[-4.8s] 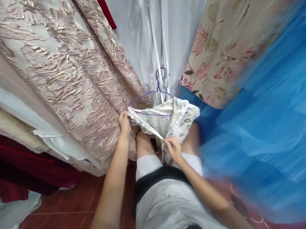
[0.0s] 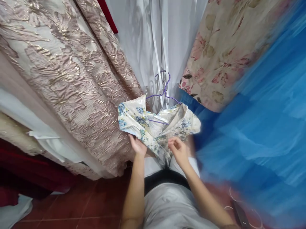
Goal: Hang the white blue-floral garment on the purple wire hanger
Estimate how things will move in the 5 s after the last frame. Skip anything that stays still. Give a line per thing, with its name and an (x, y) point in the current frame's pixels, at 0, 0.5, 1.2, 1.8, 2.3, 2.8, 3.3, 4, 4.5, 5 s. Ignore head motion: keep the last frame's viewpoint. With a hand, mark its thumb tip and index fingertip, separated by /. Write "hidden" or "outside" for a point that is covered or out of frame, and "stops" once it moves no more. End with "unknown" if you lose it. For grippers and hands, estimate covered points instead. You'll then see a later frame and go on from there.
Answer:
white blue-floral garment: (159, 130) (165, 131) (166, 127) (167, 126) (168, 126) (164, 126) (168, 122) (166, 131) (164, 124) (162, 130)
left hand: (131, 134)/(140, 129) (153, 144)/(151, 138) (166, 151)/(167, 148) (165, 152)/(165, 151) (170, 156)/(169, 152) (169, 161)/(170, 161) (170, 160)/(174, 164) (167, 99)/(168, 102) (130, 91)/(130, 93) (125, 114)/(128, 118)
right hand: (168, 143)/(168, 143) (163, 147)/(170, 152) (165, 149)/(171, 152) (169, 152)/(168, 153) (173, 138)/(171, 139) (170, 115)/(169, 116) (173, 99)/(172, 100) (171, 102)/(171, 103) (175, 125)/(174, 127) (168, 128)/(166, 122)

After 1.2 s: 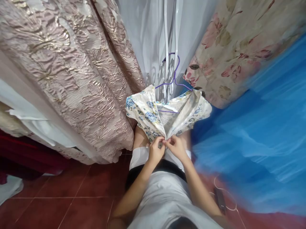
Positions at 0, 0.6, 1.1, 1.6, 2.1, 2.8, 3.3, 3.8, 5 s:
white blue-floral garment: (166, 120) (167, 119) (168, 119) (165, 118) (169, 115) (167, 124) (165, 117) (162, 122) (187, 121)
left hand: (164, 144)/(165, 141) (163, 144)/(163, 143) (168, 149)/(167, 145) (166, 153)/(168, 153) (168, 152)/(172, 156) (172, 90)/(173, 93) (131, 77)/(131, 78) (124, 102)/(126, 106) (187, 117)/(189, 116)
right hand: (163, 141)/(169, 145) (167, 144)/(166, 146) (173, 131)/(171, 132) (173, 108)/(171, 108) (178, 91)/(177, 92) (177, 93)/(176, 94) (177, 119)/(175, 120) (170, 121)/(168, 114) (199, 107)/(205, 97)

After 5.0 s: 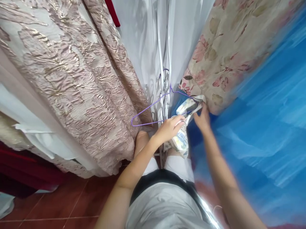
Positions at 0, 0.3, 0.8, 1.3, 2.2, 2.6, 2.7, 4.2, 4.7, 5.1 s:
white blue-floral garment: (184, 127) (167, 143) (162, 153) (178, 148) (168, 152) (161, 140) (159, 139) (154, 134) (164, 133) (167, 131)
purple wire hanger: (167, 104) (167, 104) (167, 104) (167, 104) (167, 104) (167, 104) (167, 104) (172, 102) (170, 103) (173, 100)
left hand: (183, 123)/(186, 122) (173, 130)/(169, 134) (169, 139)/(167, 137) (160, 144)/(153, 150) (159, 141)/(159, 144) (139, 121)/(145, 120) (137, 119)/(141, 119) (150, 104)/(153, 96) (146, 105)/(149, 103) (151, 104)/(153, 103)
right hand: (195, 113)/(200, 103) (183, 129)/(181, 126) (170, 144)/(171, 145) (200, 124)/(197, 116) (180, 141)/(182, 147) (177, 131)/(175, 133) (176, 129)/(174, 132) (168, 126)/(166, 116) (184, 117)/(187, 120) (193, 113)/(200, 100)

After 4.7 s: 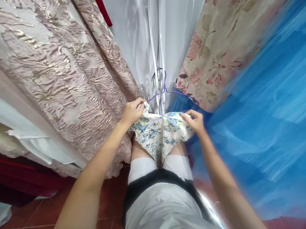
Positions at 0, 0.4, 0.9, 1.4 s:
left hand: (143, 105)/(146, 103) (147, 104)/(149, 102) (151, 99)/(149, 106) (154, 98)/(152, 105)
right hand: (181, 115)/(185, 118) (190, 110)/(196, 97) (189, 112)/(195, 111) (207, 106)/(206, 116)

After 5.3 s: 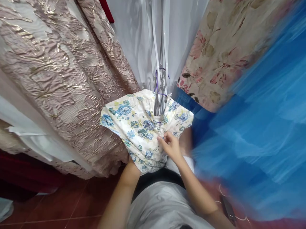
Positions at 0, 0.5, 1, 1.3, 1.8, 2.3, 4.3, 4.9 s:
white blue-floral garment: (146, 127) (155, 124) (154, 125) (155, 124) (154, 123) (153, 125) (167, 137) (168, 155)
right hand: (159, 138)/(165, 143) (161, 144)/(169, 150) (164, 146)/(166, 146) (161, 144)/(162, 143) (165, 126)/(165, 127) (162, 105)/(161, 107) (157, 144)/(157, 146) (160, 148)/(162, 150)

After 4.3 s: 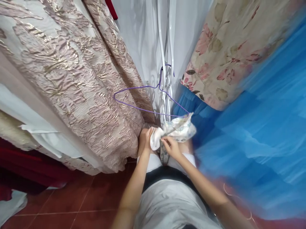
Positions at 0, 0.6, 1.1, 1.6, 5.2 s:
white blue-floral garment: (172, 134) (174, 151) (191, 138) (183, 128) (169, 119)
left hand: (156, 126)/(158, 132) (171, 133)/(173, 132) (173, 147)/(171, 148) (168, 144)/(164, 147) unknown
right hand: (163, 141)/(162, 143) (167, 145)/(169, 147) (205, 124)/(205, 125) (186, 96)/(188, 99) (141, 120)/(138, 119)

